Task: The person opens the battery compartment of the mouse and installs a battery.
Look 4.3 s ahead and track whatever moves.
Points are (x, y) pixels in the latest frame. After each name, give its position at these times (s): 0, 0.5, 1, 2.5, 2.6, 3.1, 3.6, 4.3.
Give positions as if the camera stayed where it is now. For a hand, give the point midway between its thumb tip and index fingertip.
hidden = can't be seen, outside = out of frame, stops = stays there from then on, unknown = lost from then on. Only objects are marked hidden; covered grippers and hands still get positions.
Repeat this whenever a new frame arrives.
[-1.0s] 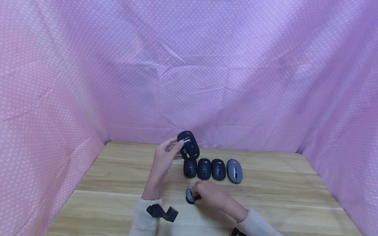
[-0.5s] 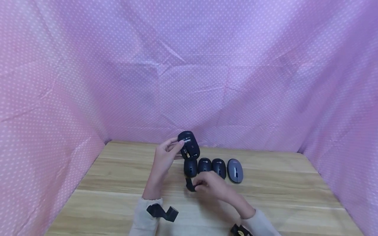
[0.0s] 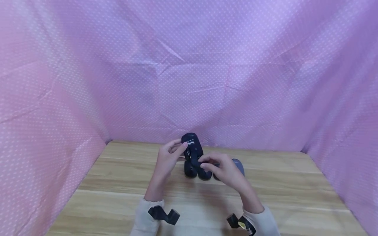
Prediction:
black wireless mouse: (192, 146) (194, 146) (196, 145) (196, 143) (197, 144) (197, 145) (199, 146) (201, 151)
black battery cover: (196, 161) (194, 157) (196, 154) (196, 153) (197, 154) (197, 155) (198, 155) (199, 160)
left hand: (185, 143) (187, 143) (189, 143) (190, 144) (191, 145) (192, 145) (192, 145) (195, 150)
right hand: (199, 165) (198, 161) (203, 152) (201, 150) (201, 150) (201, 152) (201, 153) (201, 158)

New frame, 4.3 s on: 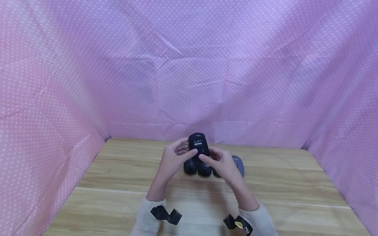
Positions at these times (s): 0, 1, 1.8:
right hand: (199, 153) (206, 143) (207, 146)

